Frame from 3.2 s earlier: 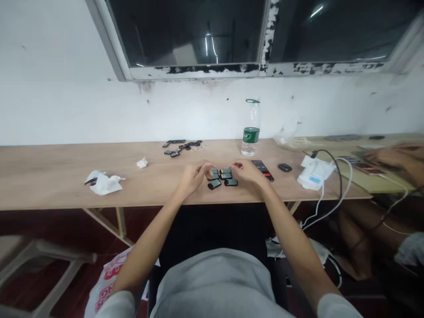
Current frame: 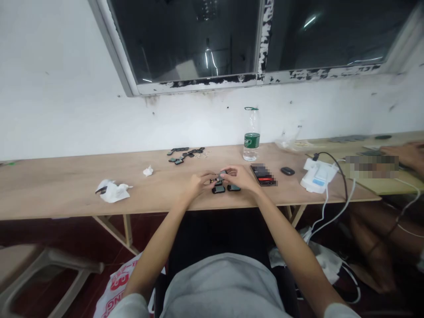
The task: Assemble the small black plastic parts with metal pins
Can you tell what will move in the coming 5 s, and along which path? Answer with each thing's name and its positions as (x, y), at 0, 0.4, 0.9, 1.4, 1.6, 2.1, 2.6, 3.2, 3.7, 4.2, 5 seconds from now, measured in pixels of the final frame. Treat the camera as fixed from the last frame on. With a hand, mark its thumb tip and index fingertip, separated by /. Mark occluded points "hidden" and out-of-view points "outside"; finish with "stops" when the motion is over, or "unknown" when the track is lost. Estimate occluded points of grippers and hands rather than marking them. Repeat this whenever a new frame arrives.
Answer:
small black plastic part: (223, 175) (223, 175) (229, 177) (231, 181) stops
small black plastic part: (228, 176) (228, 176) (228, 176) (228, 176) (228, 176) (226, 176) (221, 168) (220, 169) (220, 168) (222, 168) (226, 169)
left hand: (216, 182)/(219, 179) (216, 182)/(218, 180) (197, 185)/(194, 181) (196, 190)/(197, 184) (200, 190)/(200, 187) (209, 188)/(211, 185) (220, 167)/(221, 167) (219, 171)/(221, 169) (218, 167)/(219, 169) (219, 170)/(220, 171) (212, 171)/(209, 172)
right hand: (218, 176)/(219, 173) (217, 175)/(219, 174) (232, 175)/(234, 174) (232, 180)/(233, 181) (233, 176)/(230, 175) (226, 180)/(228, 175) (217, 165)/(221, 165) (217, 167)/(221, 166) (218, 165)/(222, 165) (217, 165)/(222, 165) (226, 167)/(227, 167)

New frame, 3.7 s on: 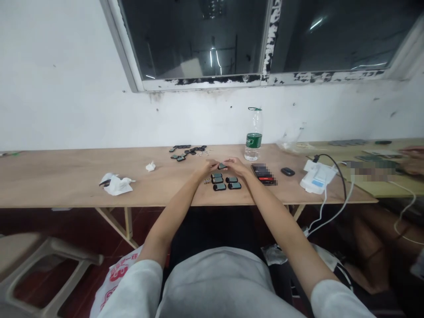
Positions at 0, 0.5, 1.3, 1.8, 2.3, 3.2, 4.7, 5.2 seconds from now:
small black plastic part: (217, 176) (217, 176) (217, 176) (217, 176) (217, 170) (220, 163) (218, 171) (219, 169)
small black plastic part: (219, 186) (219, 186) (219, 186) (219, 186) (219, 186) (219, 186) (219, 183) (219, 177)
left hand: (219, 165)/(220, 167) (221, 168)/(221, 169) (213, 169)/(211, 169) (212, 164)/(209, 170) (217, 166)/(214, 169) (213, 165)/(221, 163) (208, 169)/(207, 171) (209, 170)/(208, 171)
right hand: (219, 163)/(223, 162) (219, 163)/(224, 163) (227, 165)/(228, 165) (222, 167)/(221, 167) (216, 172)/(218, 169) (219, 160)/(221, 161) (214, 186)/(209, 177) (216, 172)/(212, 166)

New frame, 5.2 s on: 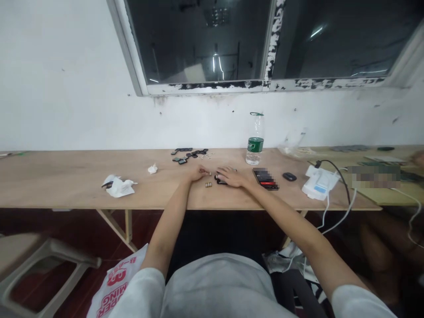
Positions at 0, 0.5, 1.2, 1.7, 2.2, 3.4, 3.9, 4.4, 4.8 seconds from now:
left hand: (211, 174)/(210, 175) (210, 169)/(210, 172) (215, 172)/(213, 170) (218, 171)/(220, 169) (218, 170)/(221, 169) (212, 174)/(209, 172) (212, 188)/(210, 186) (213, 181)/(212, 182) (213, 171)/(212, 173)
right hand: (217, 175)/(214, 169) (221, 172)/(221, 172) (220, 168)/(224, 166) (219, 166)/(224, 165) (219, 166)/(225, 165) (220, 174)/(220, 177) (220, 173)/(220, 176) (218, 176)/(220, 178) (223, 168)/(223, 172)

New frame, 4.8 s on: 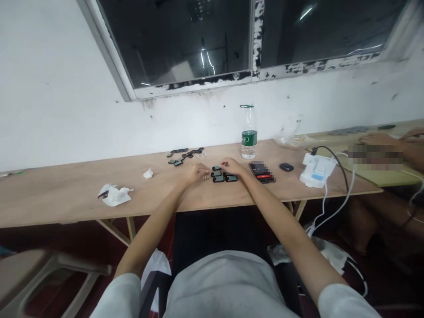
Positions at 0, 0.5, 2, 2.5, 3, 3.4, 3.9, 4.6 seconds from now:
small black plastic part: hidden (227, 168) (222, 161) (221, 162) (220, 163) (226, 162) hidden hidden
left hand: (209, 170)/(209, 172) (209, 174)/(208, 172) (218, 162)/(220, 161) (219, 163)/(221, 162) (220, 167)/(220, 162) (211, 162)/(211, 161) (209, 174)/(206, 171) (211, 172)/(210, 171)
right hand: (219, 166)/(219, 170) (227, 167)/(228, 169) (219, 159)/(222, 159) (218, 159)/(221, 160) (217, 162)/(220, 162) (225, 161)/(227, 162) (226, 163)/(223, 162) (220, 170)/(217, 164)

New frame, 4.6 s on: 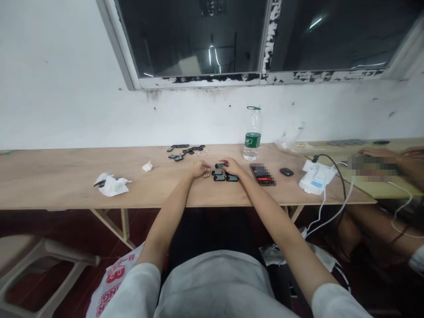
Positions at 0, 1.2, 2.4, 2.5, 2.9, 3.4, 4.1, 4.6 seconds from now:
left hand: (211, 170)/(210, 169) (217, 162)/(219, 163) (218, 165)/(218, 163) (217, 167)/(217, 165) (214, 162)/(214, 164) (222, 180)/(223, 174) (222, 174)/(224, 170) (220, 174)/(220, 171)
right hand: (220, 168)/(218, 163) (219, 160)/(220, 160) (223, 160)/(223, 162) (226, 161)/(226, 163) (232, 174)/(232, 172) (231, 181)/(225, 169) (226, 173)/(226, 168) (226, 171)/(227, 169)

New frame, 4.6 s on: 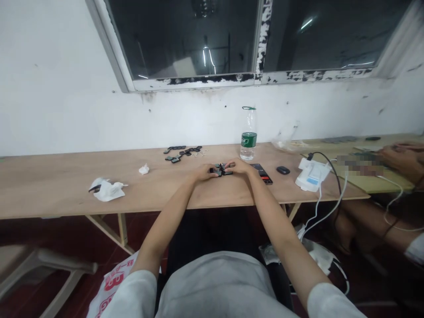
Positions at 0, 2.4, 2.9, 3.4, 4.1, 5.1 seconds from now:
left hand: (218, 175)/(217, 171) (208, 168)/(206, 169) (206, 168)/(206, 168) (207, 165)/(209, 163) (216, 162)/(219, 163) (212, 168)/(210, 168)
right hand: (224, 172)/(224, 170) (228, 166)/(226, 168) (228, 167)/(229, 167) (226, 164)/(229, 164) (218, 160)/(221, 161) (231, 161)/(229, 162)

